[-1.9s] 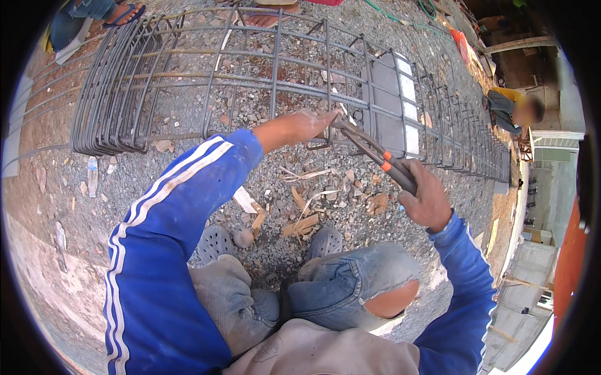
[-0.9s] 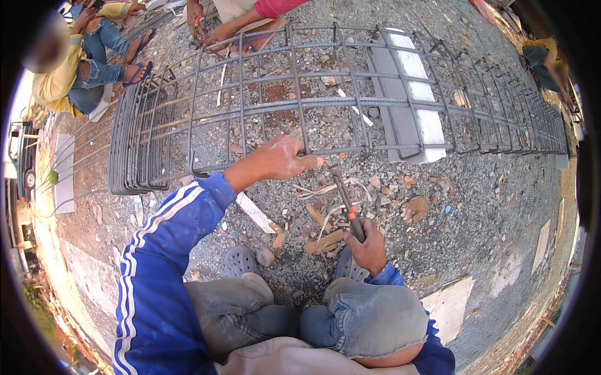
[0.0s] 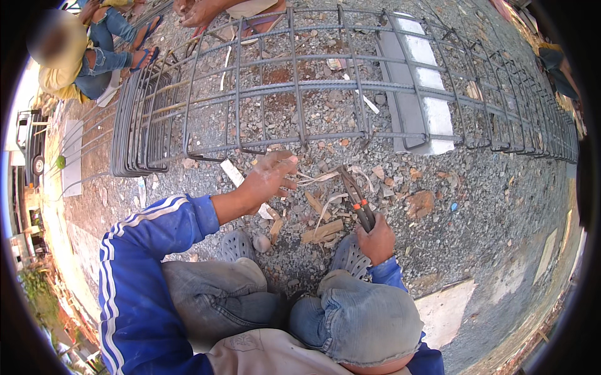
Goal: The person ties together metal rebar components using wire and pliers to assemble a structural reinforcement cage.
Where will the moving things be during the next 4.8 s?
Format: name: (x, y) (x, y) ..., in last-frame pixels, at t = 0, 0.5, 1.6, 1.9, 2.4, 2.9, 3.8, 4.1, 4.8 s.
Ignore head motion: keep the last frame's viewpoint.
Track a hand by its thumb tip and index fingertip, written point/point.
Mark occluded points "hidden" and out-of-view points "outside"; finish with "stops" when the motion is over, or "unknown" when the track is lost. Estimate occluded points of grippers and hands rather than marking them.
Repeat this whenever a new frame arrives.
pliers with orange-banded handles: (356, 198) hidden (351, 202) (350, 201) (341, 202) (333, 202) (338, 176) (348, 155) (345, 192)
left hand: (297, 159)/(295, 160) (295, 152)/(295, 162) (307, 163)/(295, 171) (323, 210)/(307, 199) (333, 174)/(348, 165) (336, 172)/(340, 170) (325, 136)/(339, 146) (324, 124)/(348, 123) (344, 143)/(340, 163)
right hand: (358, 227)/(371, 214) (306, 158)/(308, 150) (357, 228)/(369, 205) (357, 222)/(365, 212) (339, 236)/(359, 226) (318, 231)/(337, 218) (352, 215)/(376, 227) (370, 181)/(401, 184) (347, 234)/(363, 208)

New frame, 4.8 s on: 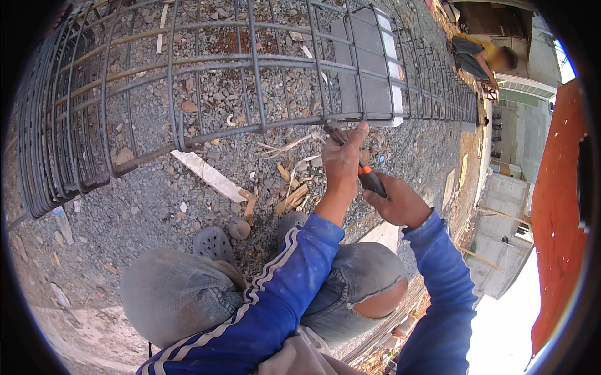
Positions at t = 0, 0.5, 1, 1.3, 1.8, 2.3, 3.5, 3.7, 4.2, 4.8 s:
pliers with orange-banded handles: (360, 164) (341, 173) (312, 163) (304, 162) (307, 170) (311, 169) (283, 163) (280, 169) (274, 186) (274, 186)
left hand: (363, 125)/(354, 140) (346, 130)/(343, 142) (334, 136)/(327, 146) (329, 141)/(324, 144) (329, 135)/(324, 151) (327, 154)/(337, 155) (314, 167)/(297, 146) (313, 174)/(299, 151) (279, 179)/(280, 153) (310, 166)/(303, 134)
right hand: (368, 196)/(367, 174) (336, 192)/(341, 176) (308, 178)/(313, 167) (304, 175)/(309, 165) (313, 193)/(322, 175) (323, 203)/(312, 204) (409, 101)/(417, 108) (408, 101)/(417, 100) (419, 81)/(417, 76) (408, 59)/(403, 59)

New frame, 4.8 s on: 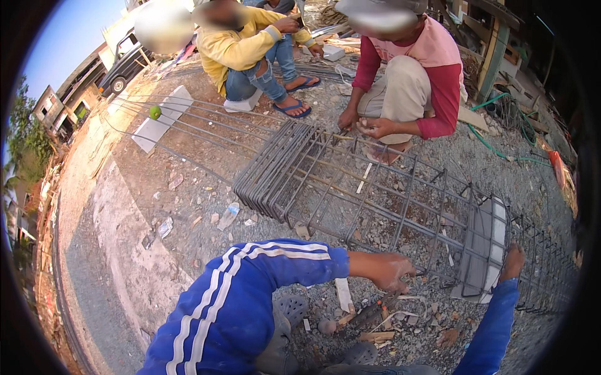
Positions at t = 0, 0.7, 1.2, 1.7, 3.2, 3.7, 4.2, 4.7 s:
long thin tie wire: hidden hidden hidden hidden (353, 208) (384, 269) (386, 212) (376, 279)
left hand: (402, 293)/(410, 276) (395, 286)/(398, 277) (386, 265)/(387, 257) (396, 260)/(393, 246) (356, 118)/(378, 134) (382, 279)/(371, 268) (369, 136)/(395, 133) (376, 290)/(366, 290)
right hand: (514, 242)/(511, 243) (486, 255)/(492, 252) (506, 229)/(508, 227) (487, 247)/(497, 242) (357, 263)/(362, 266) (379, 278)/(397, 267) (387, 268)/(393, 245) (391, 282)/(396, 273)

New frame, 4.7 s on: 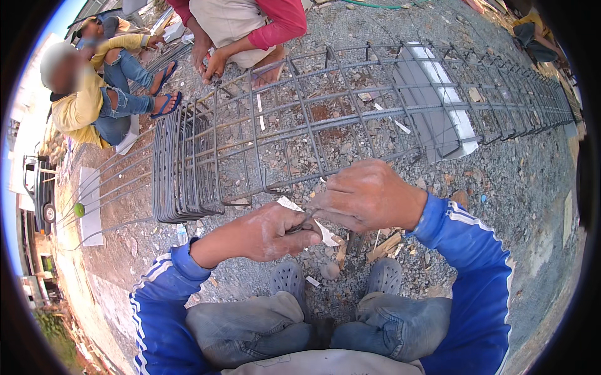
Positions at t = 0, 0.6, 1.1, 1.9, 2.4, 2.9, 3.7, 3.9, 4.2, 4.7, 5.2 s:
long thin tie wire: (310, 217) (396, 187) (438, 190) (341, 162) (341, 168) (340, 182) (329, 174) (328, 173) (334, 177) (354, 190) (345, 179)
left hand: (318, 230)/(313, 234) (370, 248)/(357, 253) (339, 195)/(329, 183) (330, 188)/(325, 186) (341, 185)/(346, 188) (331, 199)/(337, 204) (316, 167)/(312, 165) (323, 172)/(315, 173) (330, 161)/(319, 184) (331, 181)/(323, 188) (330, 177)/(322, 179)
right hand: (330, 210)/(327, 197) (433, 94)/(418, 78) (460, 90)/(446, 72) (365, 153)/(354, 144) (349, 158)/(350, 156) (335, 176)/(336, 172) (325, 178)/(333, 178) (325, 180)/(330, 178) (326, 191)/(329, 173) (340, 203)/(342, 197) (336, 184)/(341, 190)

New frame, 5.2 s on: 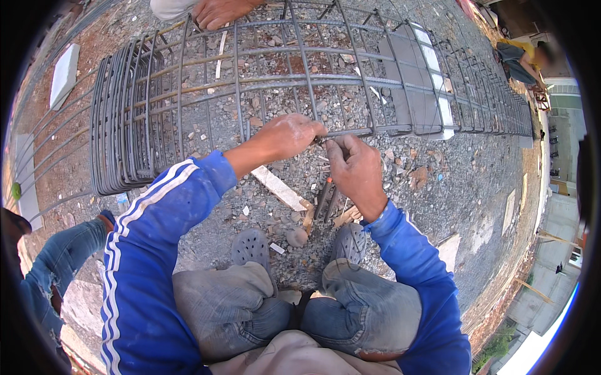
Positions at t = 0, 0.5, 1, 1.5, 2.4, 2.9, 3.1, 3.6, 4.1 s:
pliers with orange-banded handles: (329, 195) (339, 179) (326, 185) (334, 179) (348, 187) (347, 201) (345, 196) (353, 198) (366, 169)
long thin tie wire: (321, 140) (302, 138) (281, 164) (292, 212) (352, 220) (358, 235) (351, 233) (374, 230) (442, 247)
left hand: (323, 138)/(306, 137) (326, 127)/(296, 137) (310, 142)/(285, 158) (310, 116)/(289, 126) (331, 164)/(353, 158) (343, 166)/(361, 161) (342, 162)/(360, 158) (350, 151)/(357, 173) (352, 138)/(361, 151)
right hand: (330, 147)/(333, 153) (334, 191)/(341, 197) (320, 204)/(325, 201) (332, 197)/(334, 201) (384, 210)/(379, 221) (367, 222)/(373, 236) (370, 219)/(377, 235) (350, 235)/(375, 218) (395, 207)/(393, 216)

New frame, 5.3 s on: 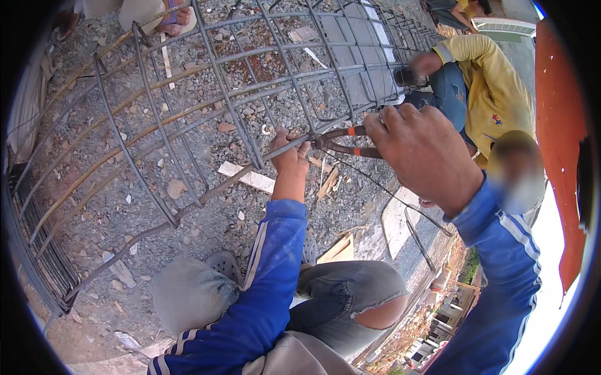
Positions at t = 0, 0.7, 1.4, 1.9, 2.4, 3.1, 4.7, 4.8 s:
pliers with orange-banded handles: (352, 142) (325, 171) (300, 173) (312, 175) (308, 173) (292, 182) (297, 214) (297, 214)
long thin tie wire: (390, 192) (326, 225) (302, 233) (310, 237) (307, 243) (293, 211) (256, 130) (254, 138)
left hand: (276, 126)/(285, 133) (273, 128)/(277, 124) (294, 143)/(306, 139) (319, 151)/(329, 162) (323, 154)/(323, 170) (291, 177)/(286, 179) (274, 186)/(254, 174) (272, 181)/(253, 170)
right hand: (383, 143)/(383, 127) (335, 201)/(338, 177) (316, 213)/(304, 200) (316, 207)/(314, 214) (301, 213)/(304, 215) (306, 204)/(293, 206) (304, 119)/(288, 113) (297, 125)/(283, 120)

